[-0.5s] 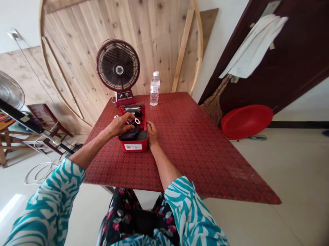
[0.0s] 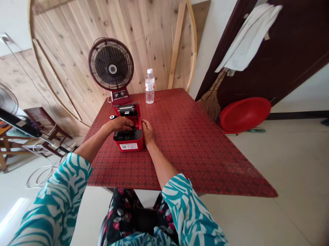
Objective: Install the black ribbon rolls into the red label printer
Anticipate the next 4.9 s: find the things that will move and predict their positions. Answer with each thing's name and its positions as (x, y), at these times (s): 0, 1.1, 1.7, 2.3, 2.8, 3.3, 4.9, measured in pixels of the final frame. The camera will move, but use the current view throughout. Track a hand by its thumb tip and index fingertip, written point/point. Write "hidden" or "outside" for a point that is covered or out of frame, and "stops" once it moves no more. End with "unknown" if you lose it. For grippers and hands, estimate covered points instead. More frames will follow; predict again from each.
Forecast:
left hand: (133, 131)/(133, 129) (120, 139)/(121, 130) (121, 137)/(125, 132) (108, 131)/(114, 124) (117, 134)/(117, 123) (117, 135)/(121, 126) (132, 126)/(132, 124)
right hand: (143, 123)/(139, 120) (148, 114)/(141, 119) (144, 120)/(143, 116) (144, 121)/(144, 117) (144, 121)/(143, 117) (147, 119)/(143, 117) (147, 118)/(142, 116)

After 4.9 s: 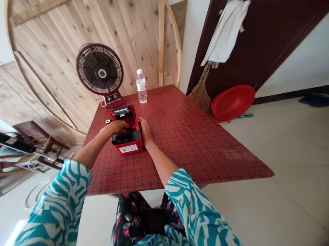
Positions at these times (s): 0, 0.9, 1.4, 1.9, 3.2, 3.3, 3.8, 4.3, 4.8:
black ribbon roll: (108, 122) (108, 122) (108, 122) (108, 122) (126, 130) stops
black ribbon roll: (125, 131) (98, 131) (105, 134) stops
left hand: (128, 128)/(129, 127) (101, 131)/(95, 130) unknown

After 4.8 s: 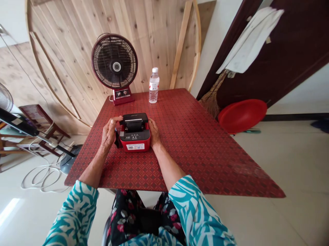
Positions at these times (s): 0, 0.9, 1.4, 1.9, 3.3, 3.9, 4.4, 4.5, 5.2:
black ribbon roll: (134, 126) (134, 126) (134, 126) (134, 126) (134, 126) (136, 128) (135, 127) (135, 126) (114, 115)
left hand: (114, 120)/(123, 120) (120, 129)/(127, 131) (116, 130)/(124, 128) (122, 133)/(122, 126) (122, 130)/(124, 127) (129, 129)/(140, 129) (131, 126)/(137, 123) (131, 126)/(137, 123) (117, 117)/(113, 110)

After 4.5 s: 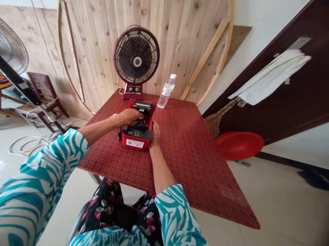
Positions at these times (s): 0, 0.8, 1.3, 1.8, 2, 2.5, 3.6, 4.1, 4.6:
black ribbon roll: (139, 123) (122, 106) (124, 112) stops
black ribbon roll: (112, 115) (112, 115) (112, 115) (111, 118) (109, 114) (142, 117) (139, 126) stops
left hand: (134, 122)/(141, 121) (123, 109)/(121, 101) (124, 115)/(122, 108) (118, 123)/(117, 117) (115, 116)/(115, 111) (138, 122)/(143, 116) (129, 124)/(135, 129) (128, 127)/(133, 127) (123, 126)/(133, 122)

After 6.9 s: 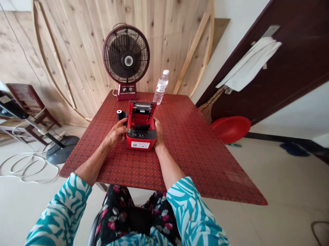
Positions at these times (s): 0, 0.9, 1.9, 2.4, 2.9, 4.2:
black ribbon roll: (120, 115) (120, 115) (120, 115) (120, 115) (122, 112) (139, 123)
black ribbon roll: (141, 127) hidden (110, 120) (113, 122) stops

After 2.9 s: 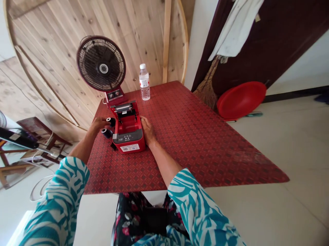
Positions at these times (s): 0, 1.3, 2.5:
black ribbon roll: (111, 122) (127, 128) (121, 131)
left hand: (112, 124)/(109, 123) (129, 130)/(132, 130) (118, 137)/(125, 136)
right hand: (142, 119)/(138, 117) (141, 119)/(137, 117) (141, 107)/(135, 111)

